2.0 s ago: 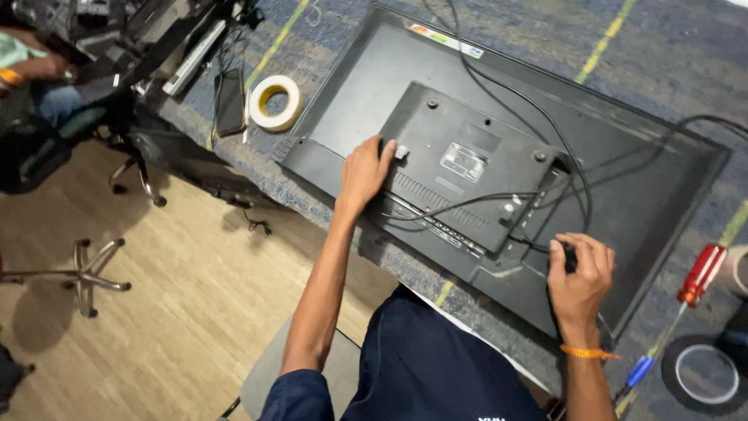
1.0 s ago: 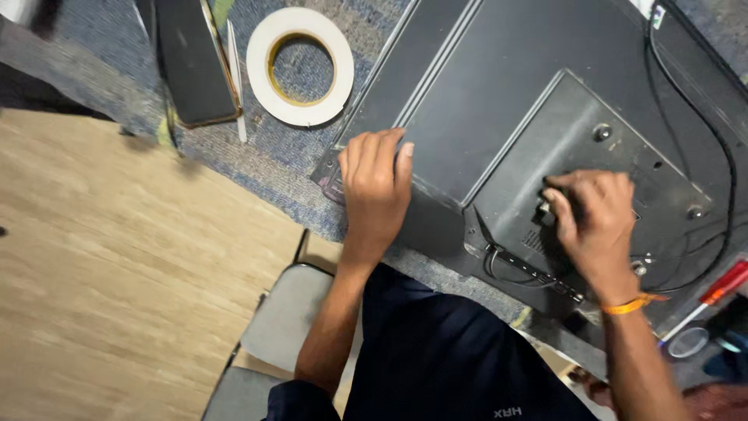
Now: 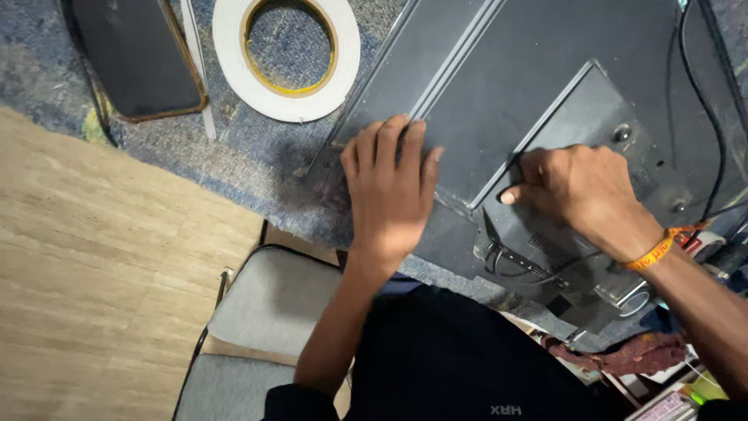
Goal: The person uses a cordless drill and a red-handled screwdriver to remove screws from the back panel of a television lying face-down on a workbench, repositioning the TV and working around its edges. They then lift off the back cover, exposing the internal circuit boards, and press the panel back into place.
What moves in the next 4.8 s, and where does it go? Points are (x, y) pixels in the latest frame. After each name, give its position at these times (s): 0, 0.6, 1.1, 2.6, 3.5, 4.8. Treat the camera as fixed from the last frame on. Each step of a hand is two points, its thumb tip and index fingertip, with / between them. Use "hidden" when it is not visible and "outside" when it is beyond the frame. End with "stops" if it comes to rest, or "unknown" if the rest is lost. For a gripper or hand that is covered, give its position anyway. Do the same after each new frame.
black HDMI cable: (711, 111) (711, 111) (711, 111) (711, 111) (640, 181) hidden
black power cord with plug: outside outside outside outside outside (703, 215)
left hand: (438, 153)/(421, 125) (435, 156)/(423, 131) (485, 153)/(454, 126) (585, 261)/(600, 230) (556, 258)/(578, 247) (527, 328)/(509, 315)
right hand: (505, 198)/(543, 190) (611, 265)/(617, 268) (608, 319)/(626, 323) unknown

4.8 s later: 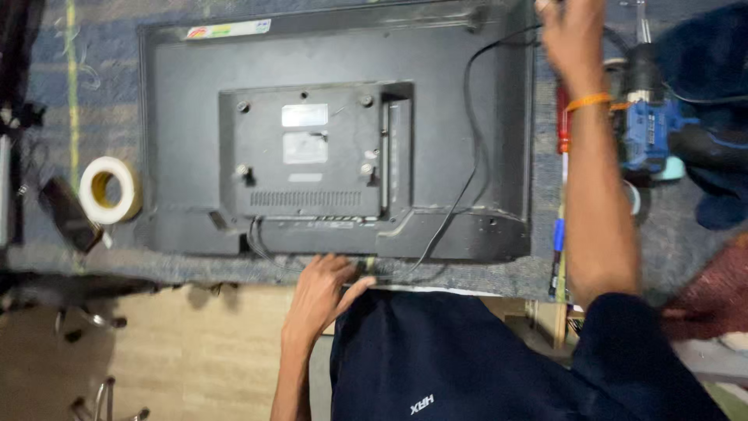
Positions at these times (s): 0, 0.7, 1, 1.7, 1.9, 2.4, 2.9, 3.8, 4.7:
blue and black cordless drill: (650, 126) (643, 123) (642, 130) (658, 134) (658, 134) (658, 134) (658, 134) (679, 181) (520, 300)
black power cord with plug: (470, 68) (480, 69) (480, 69) (481, 46) (487, 46) (533, 34) (530, 21) (483, 39) (483, 39)
left hand: (371, 280)/(352, 275) (435, 293)/(422, 265) (414, 298)/(396, 288) (492, 267)/(501, 248) (482, 259)/(489, 248) (477, 262)/(482, 250) (515, 302)/(503, 259) (518, 243)/(525, 225) (440, 230)/(457, 227)

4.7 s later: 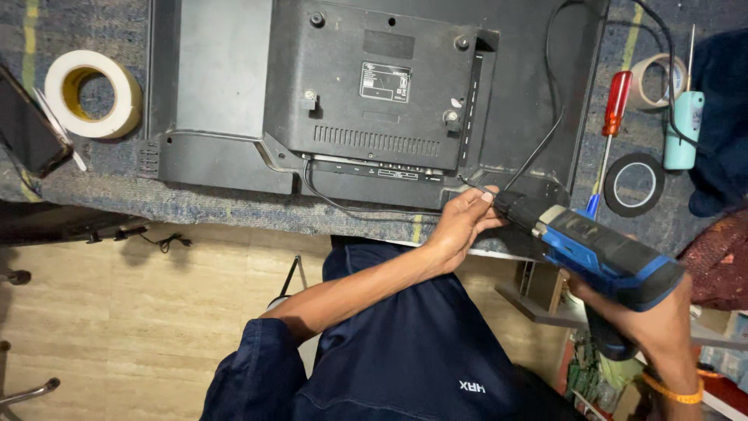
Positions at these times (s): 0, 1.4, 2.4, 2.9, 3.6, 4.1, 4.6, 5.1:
blue and black cordless drill: (598, 257) (587, 194) (719, 98) (724, 115) hidden hidden hidden hidden
long red-handled screwdriver: (610, 134) (610, 134) (610, 134) (610, 134) outside (698, 164) (696, 161) (681, 189)
left hand: (488, 193)/(502, 192) (468, 213)/(480, 223) (431, 190)/(450, 199) (474, 203)/(482, 206) (492, 175)/(493, 154) (466, 171)/(465, 158) stops
right hand: (570, 281)/(592, 247) (564, 254)/(554, 177) (722, 128)/(744, 71) (618, 121)/(645, 109) (721, 116)/outside (607, 127)/outside (610, 130)/outside (604, 141)/outside

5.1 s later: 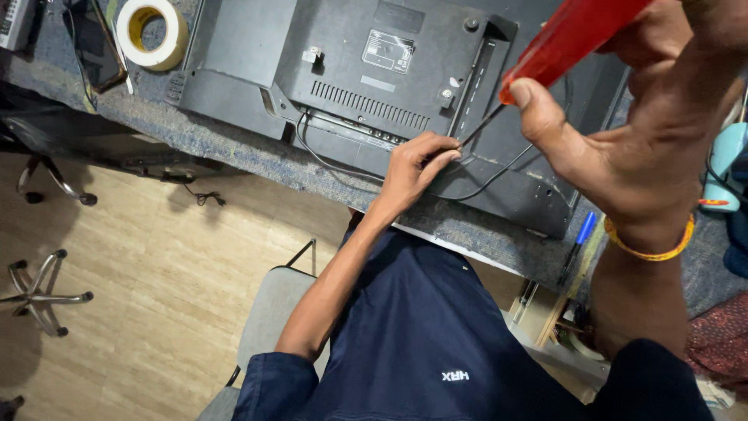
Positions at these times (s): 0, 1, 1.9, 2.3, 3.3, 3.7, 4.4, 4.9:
long red-handled screwdriver: (520, 80) (581, 73) (527, 138) (534, 141) (526, 245) (530, 260) (525, 242) (532, 267)
left hand: (454, 155)/(456, 145) (473, 160)/(483, 133) (474, 166)/(462, 143) (464, 158)/(457, 136) (448, 171)/(459, 167) (456, 166)/(465, 168) (463, 172)/(466, 171) (463, 167)/(476, 159)
right hand: (537, 91)/(658, 5) (661, 39)/(554, 59) (456, 142)/(463, 119) (489, 145)/(492, 137) (547, 305)/(545, 275) (543, 315)/(545, 285) (539, 275)/(540, 258) (533, 276)/(549, 270)

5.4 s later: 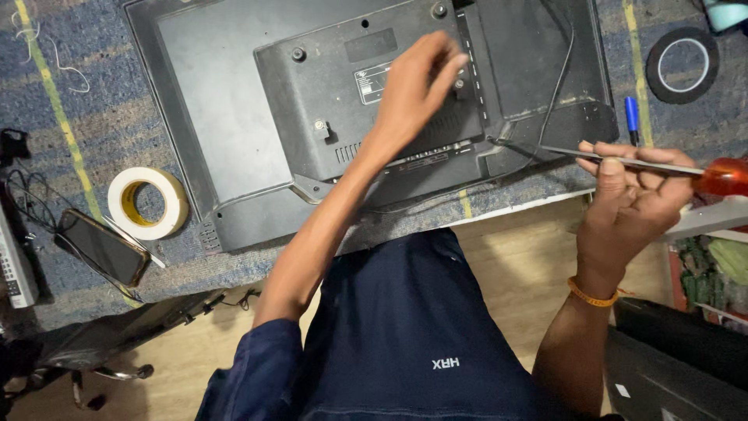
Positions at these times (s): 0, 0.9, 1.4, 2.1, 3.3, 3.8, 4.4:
long red-handled screwdriver: (666, 168) (655, 158) (657, 140) (655, 133) outside outside outside
left hand: (464, 60)/(449, 59) (437, 113)/(427, 118) (437, 120)/(429, 122) (446, 144)/(447, 141) (415, 69)/(424, 85) (490, 41)/(501, 17) (494, 30)/(475, 18)
right hand: (615, 158)/(640, 157) (600, 145)/(622, 148) (592, 133)/(613, 131) (647, 140)/(662, 124) outside outside outside

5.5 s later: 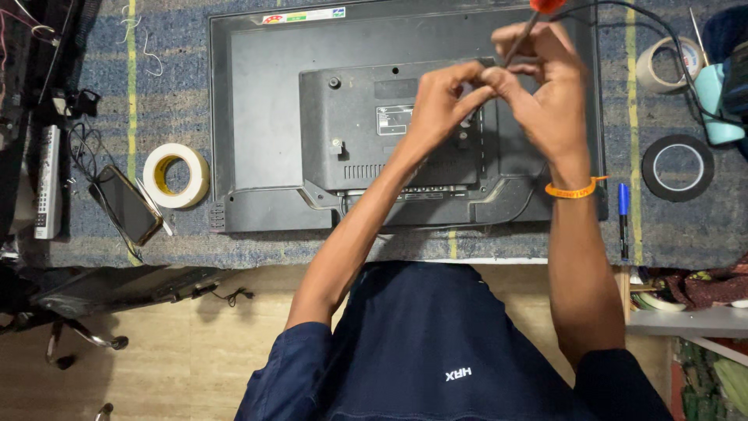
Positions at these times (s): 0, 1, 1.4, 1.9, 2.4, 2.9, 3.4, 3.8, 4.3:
long red-handled screwdriver: (528, 28) (573, 77) (511, 114) (458, 133) (431, 137) (390, 131) (434, 138) (431, 133) (429, 127)
left hand: (499, 89)/(487, 75) (365, 113)/(376, 135) (297, 124)/(315, 161) (413, 177)/(421, 159) (412, 174)/(415, 159) (405, 171)/(410, 157) (415, 170)/(411, 150) (411, 176)/(409, 157) (418, 171)/(402, 163)
right hand: (493, 71)/(502, 47) (550, 81)/(605, 38) (463, 131)/(482, 113) (415, 155)/(427, 139) (404, 179)/(395, 129) (466, 101)/(369, 136) (386, 161)/(387, 139) (399, 171)/(381, 148) (389, 163)/(388, 145)

